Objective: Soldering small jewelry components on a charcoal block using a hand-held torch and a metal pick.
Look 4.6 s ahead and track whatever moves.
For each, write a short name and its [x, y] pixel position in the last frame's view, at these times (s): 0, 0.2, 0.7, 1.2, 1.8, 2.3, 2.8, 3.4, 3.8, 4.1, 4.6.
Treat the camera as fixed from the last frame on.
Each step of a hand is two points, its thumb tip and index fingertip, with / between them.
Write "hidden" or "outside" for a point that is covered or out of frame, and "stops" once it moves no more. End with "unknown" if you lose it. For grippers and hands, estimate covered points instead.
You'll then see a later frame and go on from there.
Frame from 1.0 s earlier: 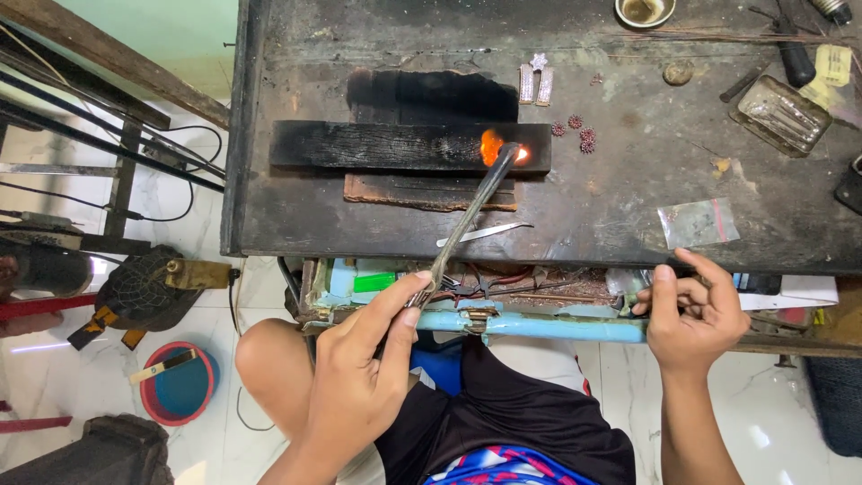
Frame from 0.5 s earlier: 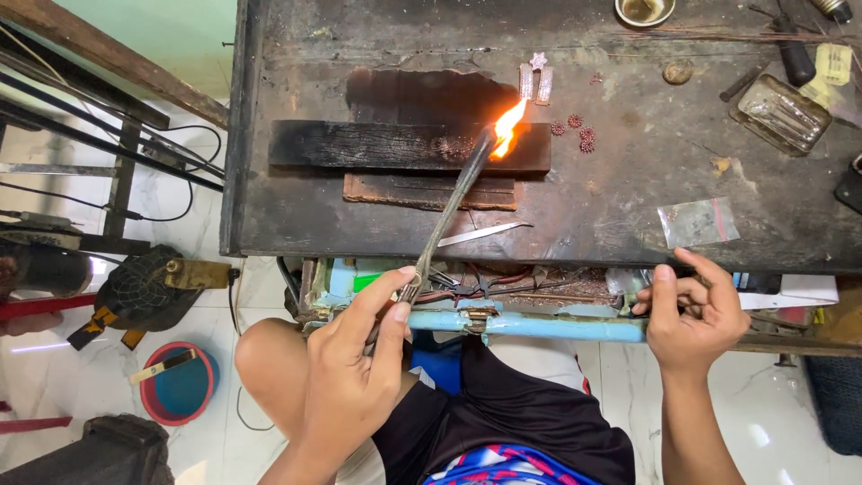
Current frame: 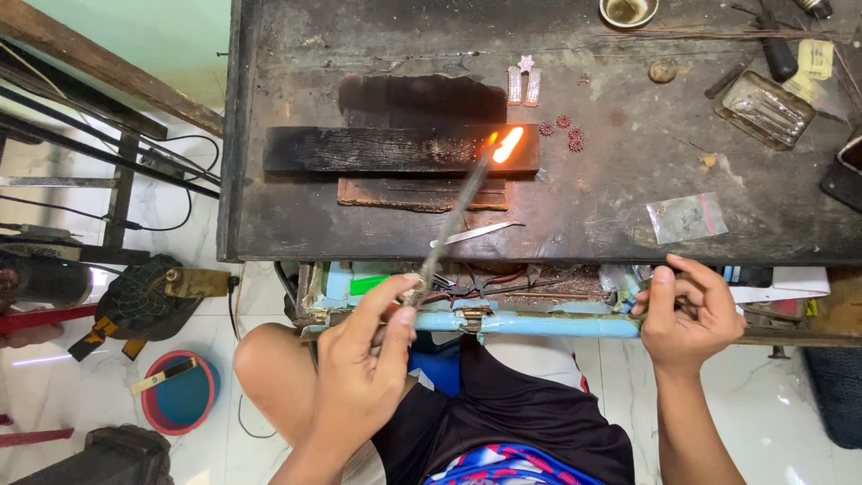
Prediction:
hand-held metal gas torch: [450, 224] [435, 224] [400, 205] [134, 123] hidden hidden hidden hidden hidden hidden hidden
metal tweezers: [475, 232] [475, 232] [475, 232] [475, 232] [475, 232] [484, 242] [507, 229] [509, 216] stops
left hand: [405, 315]/[413, 281] [395, 312]/[401, 274] [371, 290]/[370, 255] [151, 159]/[144, 140] [169, 241]/[167, 239] [456, 248]/[458, 254] [503, 250]/[502, 250] [508, 237]/[506, 251] [510, 238]/[504, 264] [516, 234]/[515, 246] [524, 238]/[523, 263]
right hand: [666, 268]/[670, 261] [664, 268]/[668, 261] [660, 266]/[660, 262] [641, 273]/[645, 280] [642, 274]/[645, 281] [644, 277]/[647, 283] [644, 279]/[648, 284] [644, 279]/[648, 284] [645, 279]/[649, 284] [643, 281]/[644, 283] [635, 286]/[636, 290]

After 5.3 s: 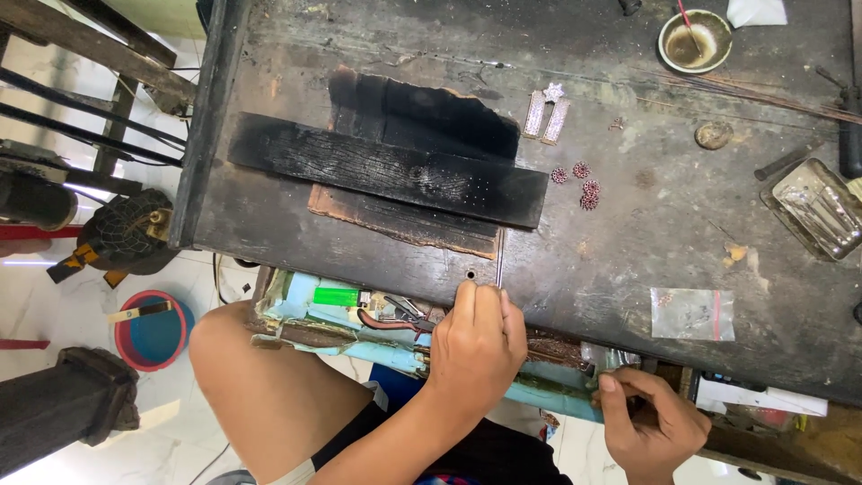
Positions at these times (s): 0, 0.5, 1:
metal tweezers: [500, 265] [501, 269] [477, 246]
left hand: [500, 298]/[496, 324] [498, 303]/[490, 334] [464, 278]/[462, 293]

